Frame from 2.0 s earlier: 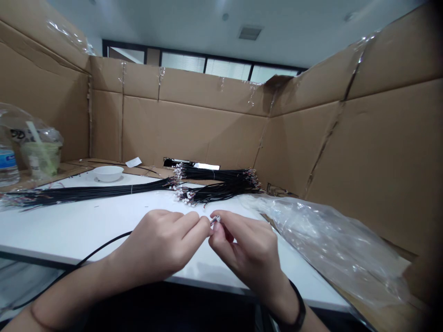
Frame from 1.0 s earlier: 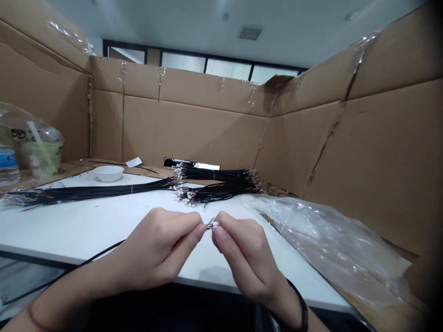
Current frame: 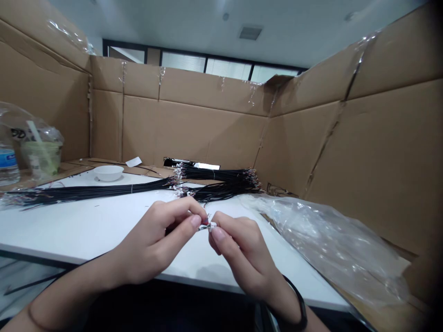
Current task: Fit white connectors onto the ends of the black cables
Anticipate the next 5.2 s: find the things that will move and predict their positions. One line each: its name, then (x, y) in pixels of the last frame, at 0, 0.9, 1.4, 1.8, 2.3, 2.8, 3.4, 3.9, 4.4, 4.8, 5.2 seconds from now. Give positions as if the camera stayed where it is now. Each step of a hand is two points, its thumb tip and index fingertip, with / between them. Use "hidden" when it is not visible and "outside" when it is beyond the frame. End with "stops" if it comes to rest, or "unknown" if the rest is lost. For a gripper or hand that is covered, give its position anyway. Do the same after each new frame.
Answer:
black cable: (98, 257) (203, 222) (173, 233) (176, 234) (171, 238) (178, 235) (175, 232) (174, 230) (171, 230) (202, 221) (204, 215)
small white connector: (213, 225) (213, 223) (213, 224) (214, 222) (214, 223) (214, 227) (210, 220) (209, 217) (208, 214) (207, 215) (209, 212)
left hand: (200, 216)/(205, 233) (202, 217)/(198, 224) (203, 227)/(205, 227) (203, 233)/(206, 235) (206, 226)/(209, 235) (200, 227)/(204, 234) (205, 226)/(207, 230) (205, 220)/(208, 227) (201, 219)/(207, 224) (200, 224)/(200, 233) (203, 215)/(205, 221)
right hand: (213, 229)/(223, 252) (212, 220)/(220, 254) (211, 218)/(223, 249) (212, 215)/(224, 243) (213, 216)/(228, 243) (210, 221)/(224, 250) (207, 215)/(218, 247) (204, 209)/(212, 238) (207, 208)/(217, 237) (207, 212)/(217, 242) (210, 208)/(218, 235)

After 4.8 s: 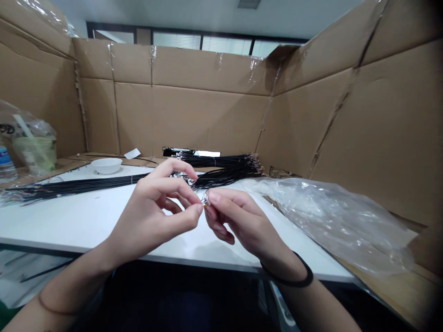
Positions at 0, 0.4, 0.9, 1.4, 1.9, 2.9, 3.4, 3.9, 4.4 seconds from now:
black cable: (201, 203) (203, 196) (175, 208) (175, 208) (173, 213) (207, 206) (205, 198) (175, 205) (105, 241)
small white connector: (207, 196) (209, 193) (210, 189) (212, 188) (213, 189) (211, 193) (211, 191) (211, 189) (217, 189)
left hand: (200, 206)/(200, 214) (202, 196)/(205, 202) (203, 201)/(207, 191) (202, 201)/(214, 197) (205, 209)/(218, 212) (206, 207)/(206, 185) (206, 207)/(207, 179) (202, 198)/(210, 191) (204, 199)/(207, 202)
right hand: (206, 193)/(218, 223) (209, 188)/(219, 216) (210, 185)/(218, 210) (212, 182)/(220, 208) (214, 180)/(221, 206) (210, 187)/(214, 208) (208, 198)/(206, 204) (214, 188)/(213, 195) (220, 188)/(212, 183)

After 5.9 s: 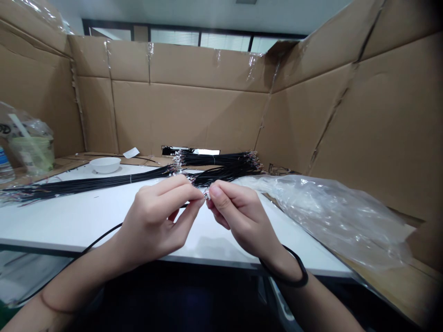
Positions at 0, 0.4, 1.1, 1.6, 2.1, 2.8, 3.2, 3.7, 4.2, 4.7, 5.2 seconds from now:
black cable: (100, 239) (100, 238) (100, 241) (101, 240) (101, 240) (102, 239) (102, 240) (95, 245) (203, 195) (206, 193) (172, 208)
small white connector: (208, 194) (207, 194) (208, 193) (208, 192) (211, 189) (213, 190) (213, 192) (210, 195) (209, 198) (210, 190) (214, 186)
left hand: (198, 198)/(202, 206) (197, 198)/(200, 208) (200, 198)/(203, 203) (203, 200)/(205, 208) (206, 197)/(207, 200) (209, 204)/(212, 208) (199, 197)/(205, 202) (203, 196)/(207, 201) (206, 196)/(204, 202) (207, 198)/(206, 201) (204, 197)/(200, 187)
right hand: (210, 186)/(215, 212) (207, 187)/(216, 215) (206, 184)/(217, 215) (208, 186)/(219, 216) (212, 193)/(211, 208) (209, 196)/(208, 209) (212, 196)/(201, 198) (212, 200)/(201, 193) (209, 201)/(200, 202) (211, 184)/(214, 209) (214, 181)/(214, 203)

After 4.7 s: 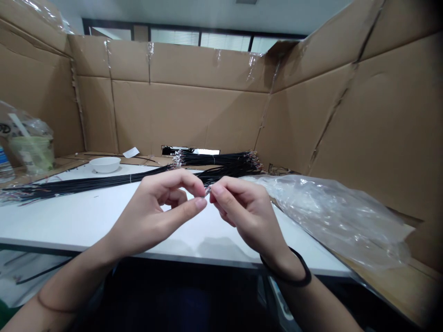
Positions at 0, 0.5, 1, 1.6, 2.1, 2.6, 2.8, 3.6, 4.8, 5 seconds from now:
black cable: (206, 192) (171, 208) (171, 203) (102, 237) (173, 204) (170, 211) (172, 210) (92, 248) (97, 244) (99, 243)
small white connector: (210, 189) (214, 186) (211, 187) (215, 180) (211, 185) (212, 191) (211, 193) (213, 195) (211, 192) (210, 191)
left hand: (207, 197)/(206, 200) (204, 196)/(200, 186) (201, 194)/(208, 193) (198, 194)/(207, 193) (205, 195)/(206, 196) (204, 196)/(202, 204) (203, 198)/(202, 205) (196, 200)/(208, 205) (195, 197)/(207, 202) (203, 198)/(209, 202)
right hand: (211, 184)/(214, 208) (214, 180)/(214, 202) (211, 179)/(213, 204) (207, 196)/(205, 210) (214, 198)/(202, 201) (214, 185)/(216, 208) (210, 186)/(216, 214) (210, 192)/(221, 216) (208, 188)/(217, 215) (209, 185)/(215, 215)

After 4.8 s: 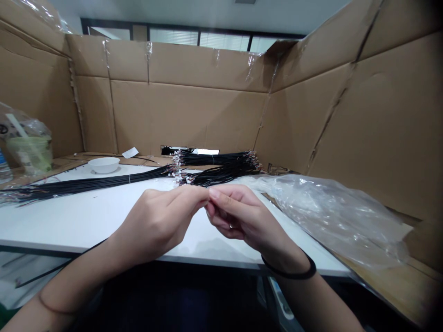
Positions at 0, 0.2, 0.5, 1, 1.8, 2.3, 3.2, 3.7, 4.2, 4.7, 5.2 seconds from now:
black cable: (93, 246) (95, 246) (97, 244) (100, 243) (99, 244) (172, 219) (171, 219) (173, 220) (173, 224) (100, 243) (98, 245)
small white connector: (209, 193) (209, 192) (211, 194) (208, 197) (209, 195) (207, 196) (209, 198) (212, 206) (216, 213) stops
left hand: (193, 198)/(205, 202) (202, 198)/(208, 203) (201, 201)/(205, 195) (193, 207)/(204, 202) (198, 209)/(201, 206) (199, 206)/(200, 205) (197, 204)/(199, 206) (202, 215)/(206, 218) (204, 216)/(209, 222) (194, 214)/(213, 226) (199, 213)/(211, 224)
right hand: (206, 189)/(216, 216) (208, 186)/(213, 216) (210, 204)/(216, 218) (207, 203)/(211, 218) (208, 204)/(207, 216) (208, 205)/(209, 217) (207, 209)/(215, 223) (209, 203)/(220, 232) (214, 202)/(239, 239) (214, 206)/(239, 245) (206, 205)/(231, 236)

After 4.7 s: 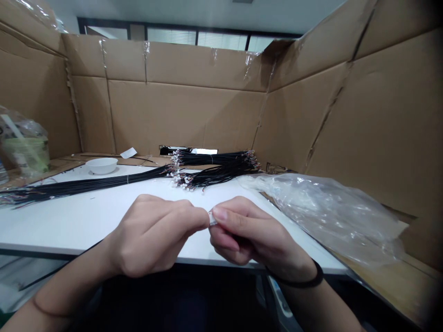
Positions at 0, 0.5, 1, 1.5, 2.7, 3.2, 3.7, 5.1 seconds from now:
black cable: (93, 245) (91, 248) (178, 219) (180, 218) (169, 215) (96, 244) (98, 246) (171, 230)
small white connector: (212, 218) (210, 216) (208, 215) (208, 216) (207, 207) (211, 197) (208, 196) (212, 213)
left hand: (190, 215)/(209, 227) (195, 214)/(206, 224) (196, 216)/(201, 225) (195, 216)/(198, 225) (195, 210)/(203, 204) (195, 203)/(197, 215) (196, 210)/(195, 223) (202, 220)/(191, 244)
right hand: (209, 207)/(235, 246) (201, 206)/(226, 236) (206, 205)/(231, 230) (205, 205)/(231, 231) (205, 197)/(229, 226) (213, 202)/(219, 224) (213, 200)/(215, 222) (214, 220)/(233, 241)

